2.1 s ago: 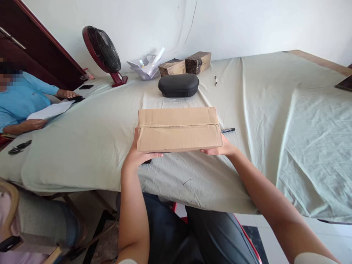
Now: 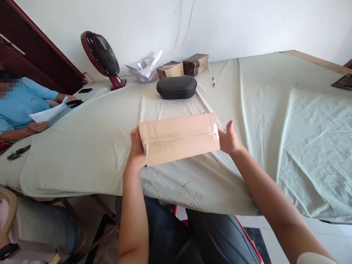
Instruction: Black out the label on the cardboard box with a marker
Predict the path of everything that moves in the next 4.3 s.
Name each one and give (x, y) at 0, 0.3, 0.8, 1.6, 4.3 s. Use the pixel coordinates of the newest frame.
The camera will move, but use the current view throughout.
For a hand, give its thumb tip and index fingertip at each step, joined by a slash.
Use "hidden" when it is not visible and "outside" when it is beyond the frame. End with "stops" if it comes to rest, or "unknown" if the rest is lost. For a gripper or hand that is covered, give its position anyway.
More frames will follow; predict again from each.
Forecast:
large cardboard box with blacked-out corner: (179, 139) (187, 143) (183, 135) (186, 121) (189, 112)
right hand: (229, 127)/(197, 123) (220, 118)/(205, 119) (216, 136)/(206, 115) (199, 135)/(197, 119) (227, 122)/(208, 118)

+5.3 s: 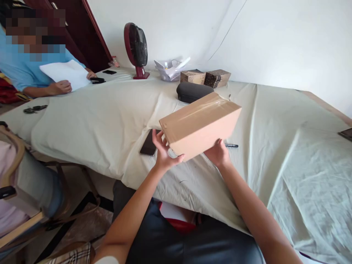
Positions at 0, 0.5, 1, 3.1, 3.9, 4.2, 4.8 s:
large cardboard box with blacked-out corner: (200, 125) (207, 136) (204, 132) (196, 139) (198, 138) (203, 134) (194, 143)
left hand: (191, 159)/(158, 130) (191, 160)/(181, 130) (186, 146)/(185, 130) (178, 147)/(182, 121) (179, 146)/(183, 121) (181, 143)/(180, 117) (181, 139)/(173, 113)
right hand: (218, 140)/(207, 135) (224, 137)/(210, 136) (224, 144)/(211, 126) (202, 166)/(213, 125) (202, 167)/(214, 125) unknown

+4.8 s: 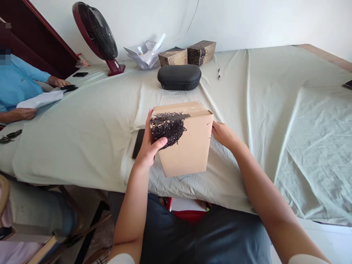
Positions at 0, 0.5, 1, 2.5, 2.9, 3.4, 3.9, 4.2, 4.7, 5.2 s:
large cardboard box with blacked-out corner: (183, 138) (187, 139) (187, 139) (191, 140) (192, 139) (193, 140) (188, 130) (185, 123) (192, 126) (193, 128)
black marker: hidden hidden hidden (250, 144) (223, 151) (226, 158) (230, 187) (228, 193) (266, 173) (279, 135)
left hand: (166, 138)/(152, 109) (171, 143)/(157, 109) (172, 144)/(158, 109) (175, 139)/(155, 114) (187, 144)/(162, 114) (190, 146)/(163, 114) unknown
right hand: (210, 128)/(207, 130) (205, 133)/(202, 131) (206, 131)/(203, 133) (225, 126)/(225, 124) (204, 135)/(205, 136) (209, 141)/(207, 144) (200, 157)/(198, 164) (198, 157)/(200, 169) (217, 150)/(223, 157) (234, 130)/(241, 139)

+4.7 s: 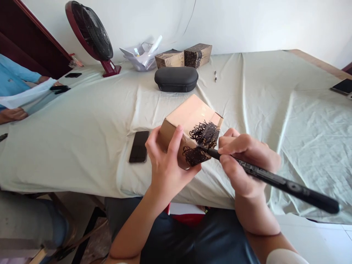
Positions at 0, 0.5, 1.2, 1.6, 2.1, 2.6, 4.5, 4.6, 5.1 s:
large cardboard box with blacked-out corner: (191, 129) (193, 132) (192, 129) (170, 122) (176, 137) (176, 145) (188, 145) (189, 145) (150, 150)
black marker: (268, 177) (279, 137) (254, 157) (275, 126) (224, 125) (214, 138) (228, 139) stops
left hand: (194, 157)/(180, 126) (190, 159)/(182, 126) (197, 156)/(163, 118) (177, 148)/(139, 112) (167, 171)/(148, 129) (161, 178)/(158, 132) (148, 135)/(143, 126) (149, 138)/(140, 133) unknown
right hand: (219, 155)/(226, 162) (234, 133)/(242, 143) (220, 149)/(222, 155) (251, 113)/(254, 116) (219, 141)/(213, 124) (218, 142)/(217, 140) (207, 126)/(202, 128) (214, 127)/(199, 121) (175, 177)/(203, 135)

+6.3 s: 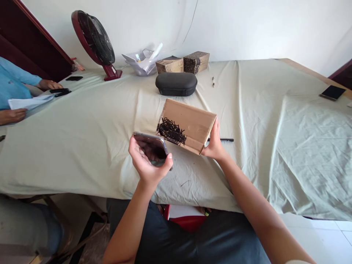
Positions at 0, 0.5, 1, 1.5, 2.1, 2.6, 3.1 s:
large cardboard box with blacked-out corner: (186, 127) (192, 119) (191, 120) (186, 125) (180, 132) (176, 126) (185, 133)
left hand: (169, 152)/(137, 134) (164, 145)/(137, 129) (158, 143)/(145, 134) (157, 140)/(151, 133) (168, 154)/(155, 117) (149, 142)/(145, 121) (163, 154)/(149, 127)

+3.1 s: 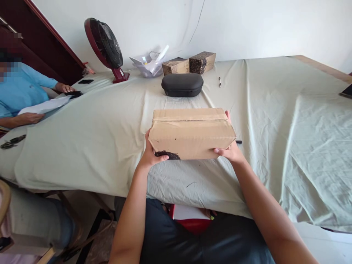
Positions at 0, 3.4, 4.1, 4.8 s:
large cardboard box with blacked-out corner: (191, 134) (190, 143) (189, 144) (187, 150)
left hand: (169, 156)/(155, 128) (171, 150)/(171, 131) (169, 145)/(170, 130) unknown
right hand: (212, 152)/(217, 111) (208, 139)/(202, 122) (210, 130)/(195, 134) (207, 133)/(193, 134)

